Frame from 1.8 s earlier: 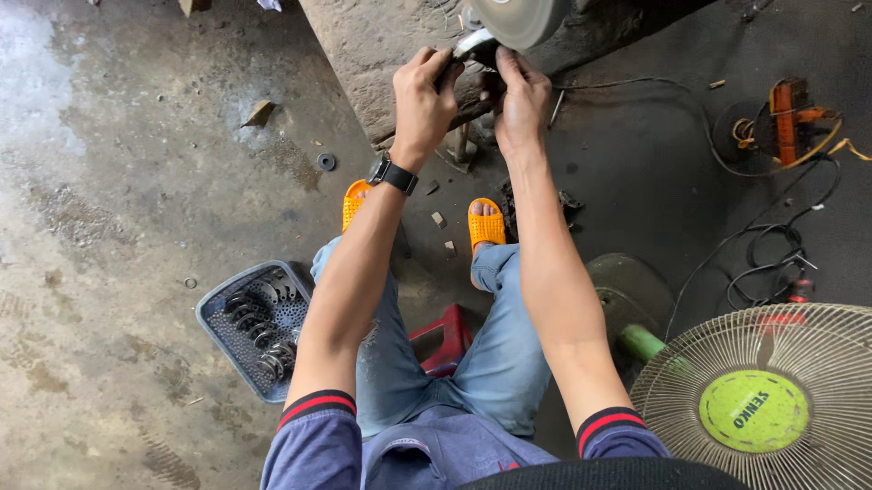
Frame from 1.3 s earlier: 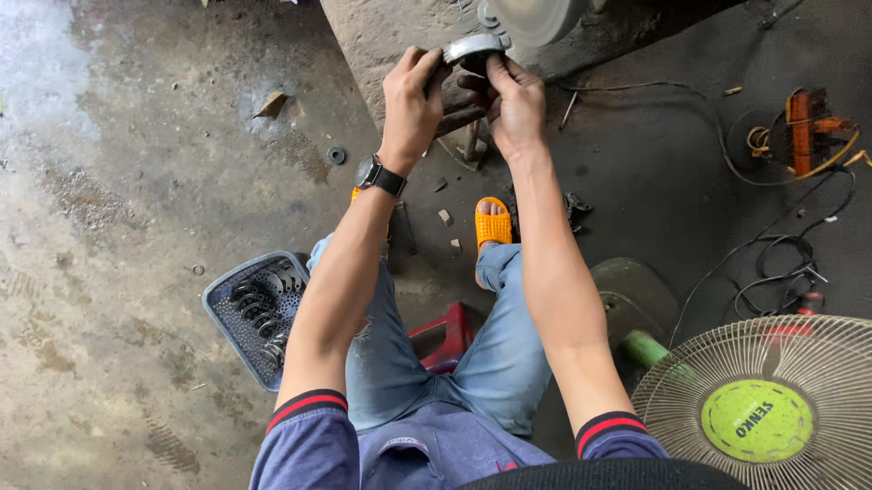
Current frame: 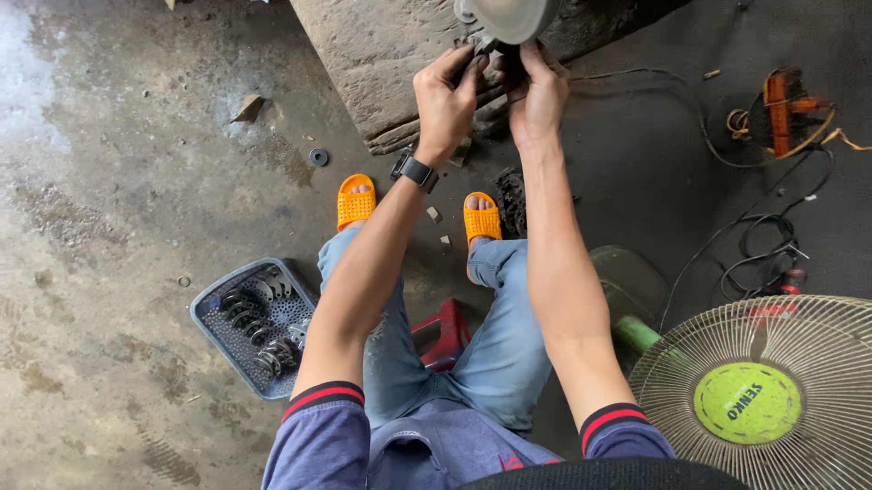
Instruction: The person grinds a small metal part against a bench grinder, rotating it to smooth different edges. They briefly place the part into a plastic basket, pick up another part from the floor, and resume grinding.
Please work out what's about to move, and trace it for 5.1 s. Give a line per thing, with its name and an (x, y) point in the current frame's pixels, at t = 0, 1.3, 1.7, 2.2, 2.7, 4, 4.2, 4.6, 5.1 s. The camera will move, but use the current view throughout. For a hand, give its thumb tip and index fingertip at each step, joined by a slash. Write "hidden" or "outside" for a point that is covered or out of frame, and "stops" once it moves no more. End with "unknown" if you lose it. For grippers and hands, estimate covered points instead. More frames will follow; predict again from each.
curved metal part: (493, 46) (508, 51) (519, 50) (479, 50) (499, 52) (472, 36) (477, 34) (476, 34) (454, 34)
left hand: (479, 61)/(483, 55) (494, 58)/(493, 50) (500, 53)/(501, 44) (454, 77)/(454, 60) (485, 69)/(480, 52) (456, 56)/(458, 50) (464, 50)/(466, 46) (460, 51)/(462, 51) (433, 56)/(436, 58)
right hand: (523, 38)/(515, 40) (536, 35)/(527, 42) (546, 29)/(535, 40) (496, 52)/(489, 50) (522, 36)/(512, 50) (497, 41)/(491, 33) (504, 36)/(491, 42) (502, 40)/(488, 43) (474, 36)/(463, 43)

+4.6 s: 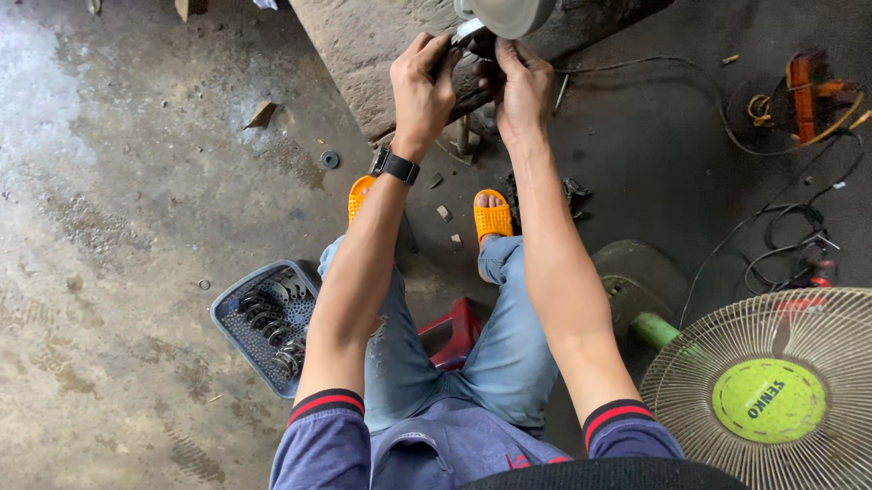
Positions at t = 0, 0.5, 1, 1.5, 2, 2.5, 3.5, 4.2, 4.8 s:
curved metal part: (471, 31) (450, 33) (476, 44) (476, 37) (443, 45) (458, 38) stops
left hand: (455, 49)/(457, 49) (428, 56)/(432, 57) (467, 63)/(465, 61) (464, 50)/(466, 52) (421, 72)/(421, 63) (445, 67)/(443, 77) (453, 67)/(451, 76) (443, 66)/(443, 68) (446, 68)/(444, 70)
right hand: (499, 36)/(485, 39) (470, 33)/(460, 41) (502, 39)/(494, 40) (503, 38)/(500, 35) (459, 46)/(451, 53) (477, 36)/(469, 42) (486, 38)/(482, 41) (477, 35)/(467, 41) (483, 39)/(473, 50)

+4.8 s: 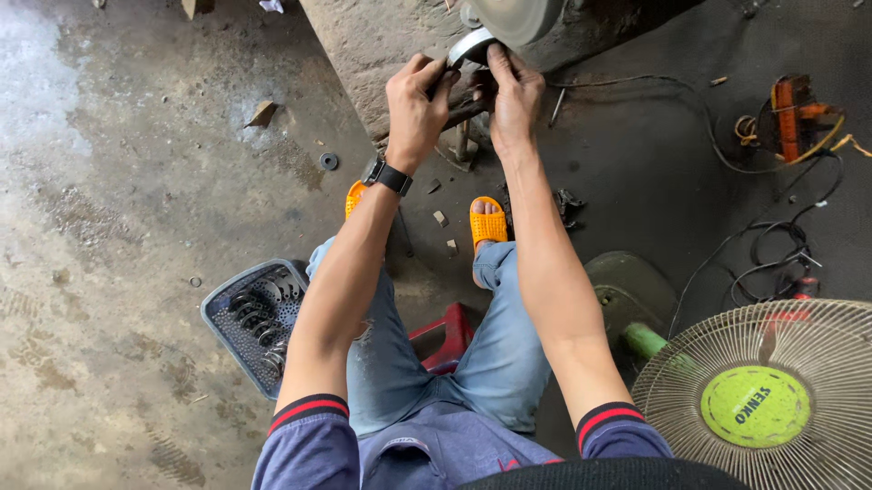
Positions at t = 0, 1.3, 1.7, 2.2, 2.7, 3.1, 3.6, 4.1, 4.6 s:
curved metal part: (470, 45) (512, 55) (491, 50) (507, 56) (495, 56) (520, 56) (526, 58) (491, 55) (497, 58)
left hand: (455, 72)/(453, 74) (495, 62)/(496, 59) (478, 73)/(481, 64) (495, 73)/(497, 65) (472, 77)/(473, 65) (503, 60)/(503, 61) (509, 59)/(510, 52) (475, 76)/(475, 71) (486, 81)/(487, 82)
right hand: (492, 46)/(481, 57) (537, 45)/(525, 42) (518, 44)/(509, 46) (530, 36)/(526, 51) (516, 56)/(512, 55) (543, 37)/(537, 43) (550, 34)/(544, 37) (514, 52)/(511, 55) (520, 44)/(516, 59)

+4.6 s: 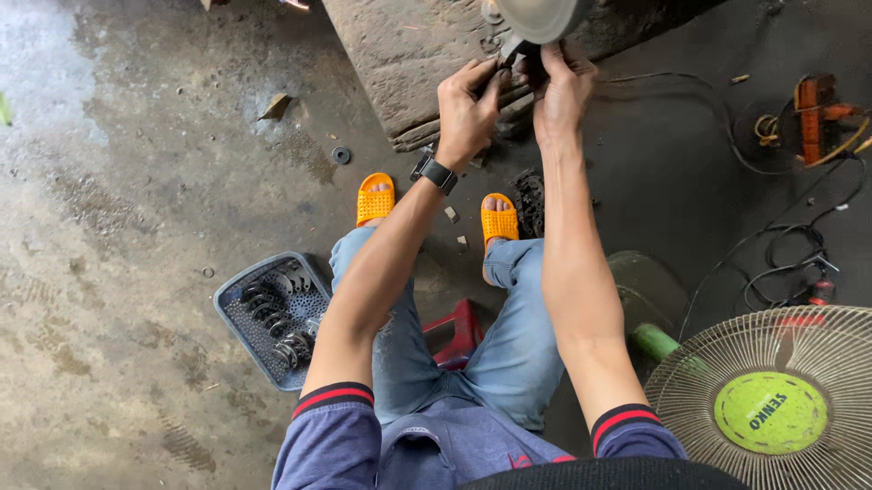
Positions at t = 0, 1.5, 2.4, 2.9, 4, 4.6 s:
curved metal part: (516, 50) (475, 43) (485, 31) (492, 40) (488, 38) (544, 43)
left hand: (504, 74)/(505, 75) (450, 61)/(447, 58) (468, 54)/(470, 53) (474, 72)/(475, 67) (465, 68)/(468, 58) (519, 46)/(519, 67)
right hand: (541, 36)/(535, 51) (488, 52)/(481, 52) (508, 35)/(498, 42) (509, 42)/(503, 40) (504, 41)/(495, 46) (562, 54)/(553, 69)

